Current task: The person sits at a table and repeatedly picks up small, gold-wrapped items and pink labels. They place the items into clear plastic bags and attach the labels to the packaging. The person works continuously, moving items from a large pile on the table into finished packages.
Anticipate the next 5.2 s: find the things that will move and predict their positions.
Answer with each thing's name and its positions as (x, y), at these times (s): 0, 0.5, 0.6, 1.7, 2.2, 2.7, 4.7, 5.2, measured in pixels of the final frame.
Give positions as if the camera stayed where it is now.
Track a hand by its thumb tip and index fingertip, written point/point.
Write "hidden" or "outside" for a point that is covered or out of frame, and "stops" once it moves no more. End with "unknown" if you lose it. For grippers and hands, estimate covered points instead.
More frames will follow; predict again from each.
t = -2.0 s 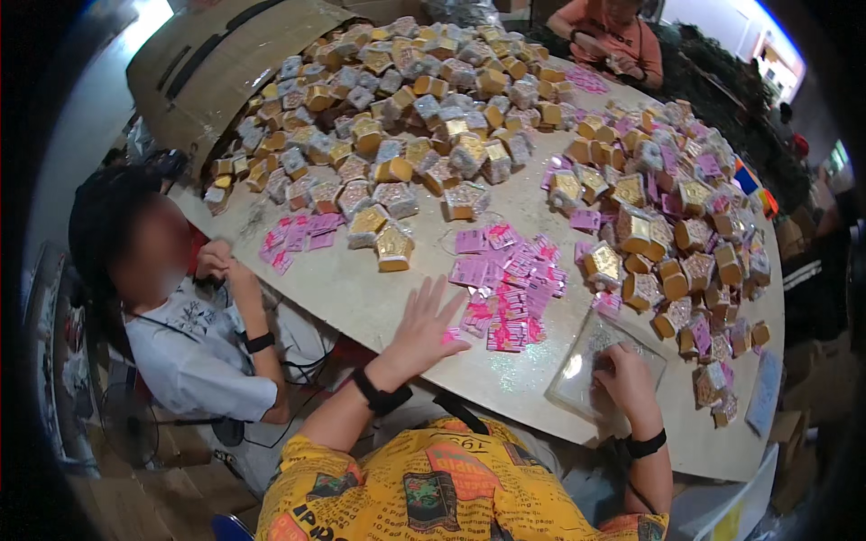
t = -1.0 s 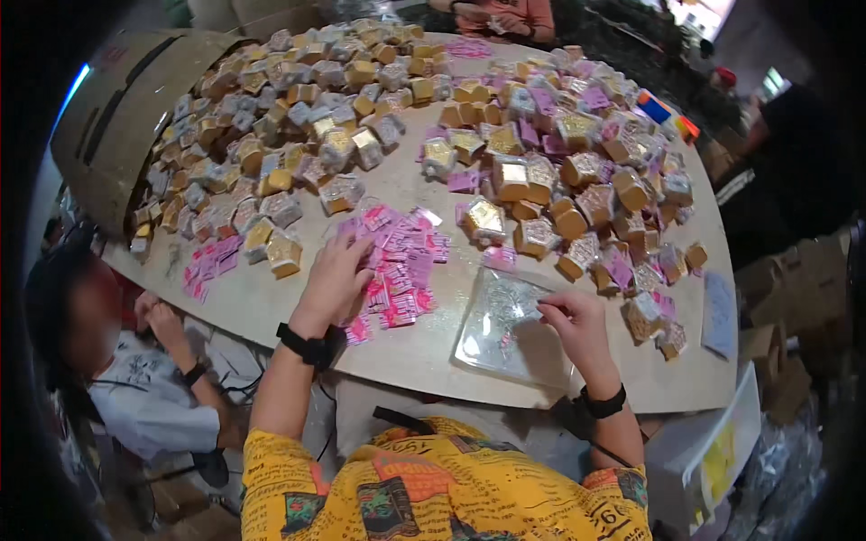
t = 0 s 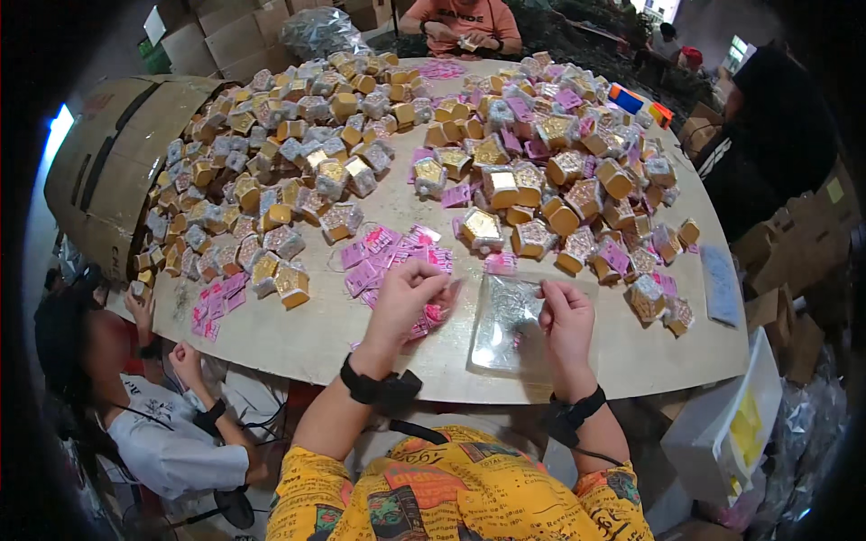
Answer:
gold glitter house ornament: (340, 222) (340, 222) (340, 222) (340, 222) (340, 222) (340, 222) (414, 252) (417, 254)
pink paper tag with string: (438, 300) (446, 305) (445, 305) (448, 328) (432, 330) (422, 343) (442, 268) (442, 270)
left hand: (444, 276)/(445, 280) (450, 278)/(453, 283) (448, 275)/(450, 280) (442, 313)/(451, 306) (426, 324)/(436, 307) (420, 331)/(425, 320) (415, 278)/(409, 235) (417, 282)/(415, 238)
right hand: (548, 283)/(541, 287) (487, 293)/(488, 295) (486, 295)/(488, 297) (459, 307)/(451, 302) (437, 314)/(431, 317) (436, 325)/(435, 318) (463, 266)/(454, 255) (462, 270)/(461, 265)

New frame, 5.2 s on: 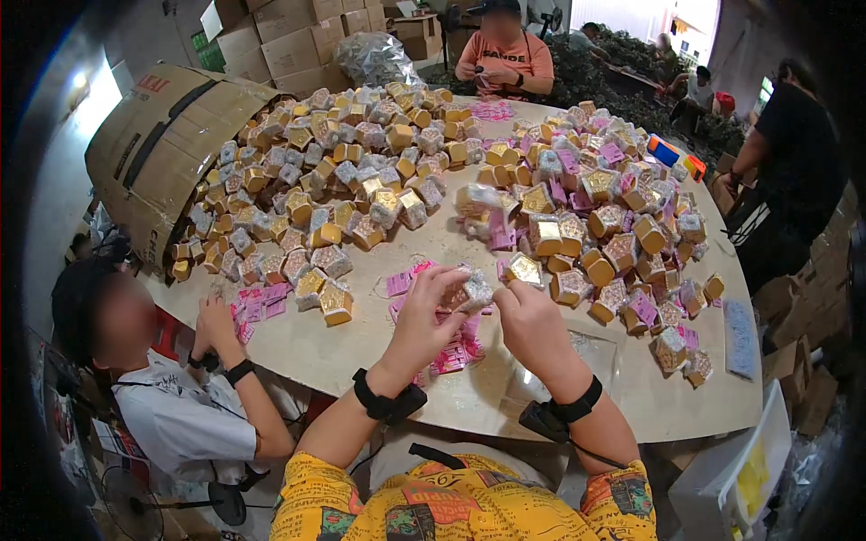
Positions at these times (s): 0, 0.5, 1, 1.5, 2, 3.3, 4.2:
gold glitter house ornament: (465, 291) (467, 291) (468, 298) (478, 310) (617, 202) stops
pink paper tag with string: (487, 308) (487, 308) (547, 271) (602, 236) (649, 204) hidden hidden
pink paper tag with string: (407, 374) (407, 374) (407, 374) (407, 374) (407, 374) (476, 360) (535, 343)
left hand: (462, 317)/(465, 275) (460, 316)/(469, 278) (463, 321)/(468, 279) (472, 335)/(482, 292) (413, 314)/(408, 271) (486, 347)/(487, 328) (532, 334)/(539, 329)
right hand: (506, 310)/(505, 305) (505, 309)/(506, 304) (500, 309)/(504, 308) (501, 324)/(509, 323) (637, 219)/(648, 199) (582, 359)/(587, 359) (592, 356)/(595, 356)

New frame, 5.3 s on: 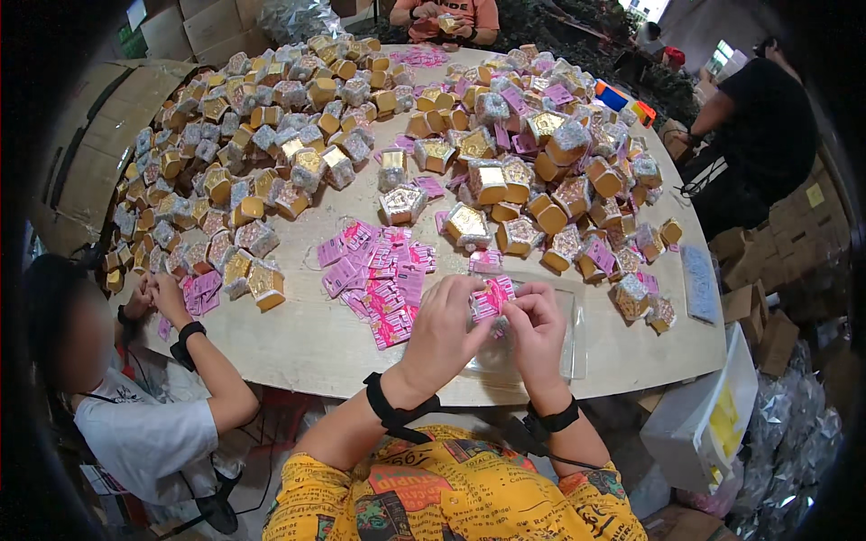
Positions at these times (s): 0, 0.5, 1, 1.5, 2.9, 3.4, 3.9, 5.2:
gold glitter house ornament: (265, 284) (265, 284) (265, 284) (265, 284) (265, 284) (260, 269) (311, 274) (391, 284)
pink paper tag with string: (491, 299) (487, 308) (473, 332) (474, 347) (439, 325) (484, 314) hidden (419, 262)
left hand: (489, 317)/(480, 288) (474, 307)/(470, 303) (455, 328)/(462, 320) (449, 348)/(461, 333) (437, 332)/(435, 342) (290, 276)/(266, 262) (296, 263)/(291, 253) (402, 308)/(405, 248)
right hand: (505, 305)/(509, 310) (502, 300)/(497, 299) (480, 319)/(475, 320) (469, 341)/(465, 347) (459, 345)/(451, 335) (476, 340)/(473, 331) (477, 329)/(477, 323) (434, 285)/(437, 278)

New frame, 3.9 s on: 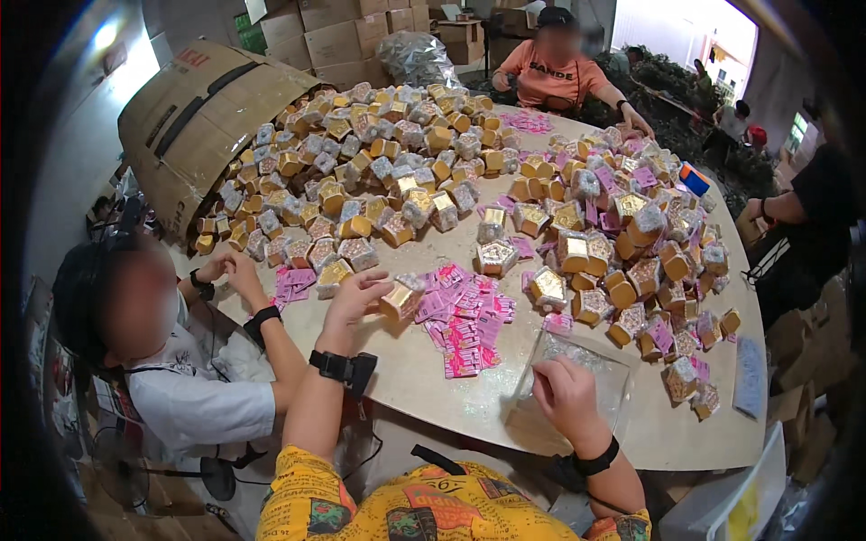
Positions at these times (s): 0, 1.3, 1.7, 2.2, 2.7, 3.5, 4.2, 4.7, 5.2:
gold glitter house ornament: (402, 298) (476, 320) (478, 321) (483, 320) (487, 328) (489, 329) (487, 336) (491, 346) (496, 349)
pink paper tag with string: hidden (504, 306) (505, 306) (507, 308) (508, 310) hidden hidden hidden (531, 364)
left hand: (390, 284)/(386, 275) (477, 346)/(493, 294) (478, 344)/(497, 296) (467, 341)/(502, 302) (475, 349)/(503, 306) (475, 352)/(504, 306) (477, 356)/(505, 315) (478, 368)/(512, 323) (482, 372)/(517, 328)
right hand: (537, 378)/(539, 372) (511, 331)/(514, 324) (511, 331)/(518, 328) (515, 332)/(521, 329) (519, 336)/(523, 334) (521, 337)/(524, 334) (515, 347)/(517, 340) (518, 351)/(521, 347) (526, 355)/(529, 352)

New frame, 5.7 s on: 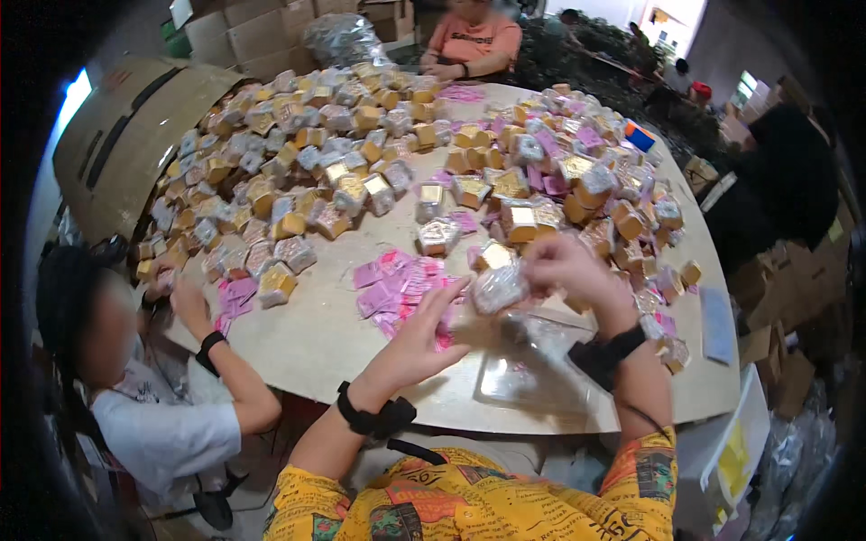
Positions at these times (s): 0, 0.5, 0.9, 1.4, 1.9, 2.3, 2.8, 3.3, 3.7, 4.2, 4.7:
pink paper tag with string: hidden (370, 273) (380, 265) (384, 271) (428, 329) (469, 346) (487, 345) (500, 356) (506, 360) (490, 362) (491, 364)
left hand: (465, 348)/(468, 282) (384, 310)/(375, 275) (378, 257)/(370, 251) (378, 235)/(380, 236) (421, 302)/(423, 301) (482, 334)/(483, 335) (504, 343)/(505, 340) (507, 350)/(512, 345) (508, 354)/(511, 354) (496, 348)/(499, 349) (485, 353)/(492, 349)
right hand: (523, 272)/(530, 276) (544, 368)/(546, 347) (543, 367)/(543, 364) (553, 368)/(547, 359) (549, 363)/(549, 357) (543, 362)/(546, 361) (528, 366)/(525, 366) (523, 363)/(527, 359) (517, 368)/(522, 361) (526, 365)/(532, 354) (507, 360)/(508, 356)

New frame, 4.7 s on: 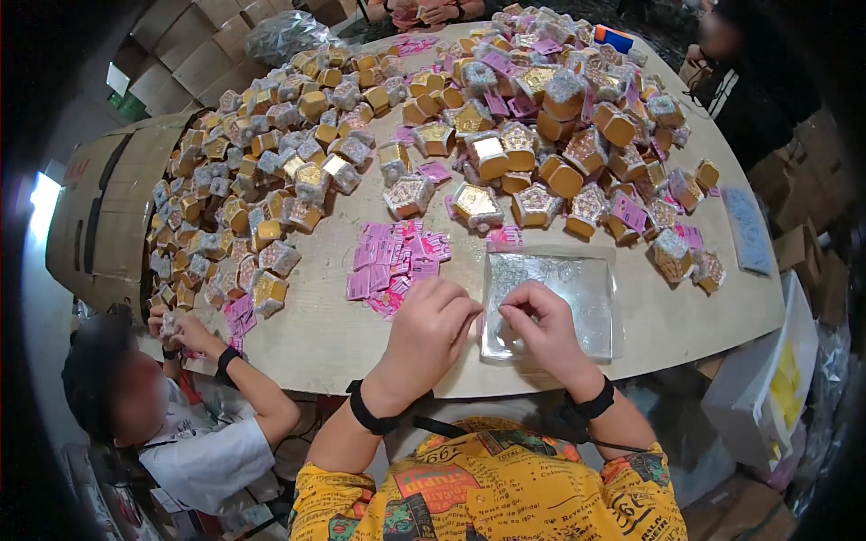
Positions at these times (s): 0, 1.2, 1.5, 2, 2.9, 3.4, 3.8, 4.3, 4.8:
gold glitter house ornament: (311, 183) (311, 183) (311, 183) (313, 177) (389, 252) (385, 251) (383, 252) (386, 258) (399, 266)
gold glitter house ornament: (409, 196) (409, 196) (423, 206) (411, 213) stops
pink paper tag with string: (478, 325) (470, 313) hidden hidden (427, 295) (423, 292) (422, 291) (426, 291) (441, 304)
left hand: (470, 314)/(475, 308) (464, 315)/(457, 314) (421, 233)/(409, 229) (322, 176)/(313, 161) (395, 264)/(379, 234) (403, 266)/(366, 234) (412, 269)/(361, 234) (419, 269)/(370, 235) (420, 276)/(385, 240)
right hand: (504, 313)/(505, 309) (487, 324)/(471, 310) (496, 314)/(488, 304) (500, 317)/(497, 309) (427, 286)/(430, 279) (429, 285)/(435, 278) (431, 286)/(440, 280) (432, 287)/(442, 281) (436, 296)/(445, 297)

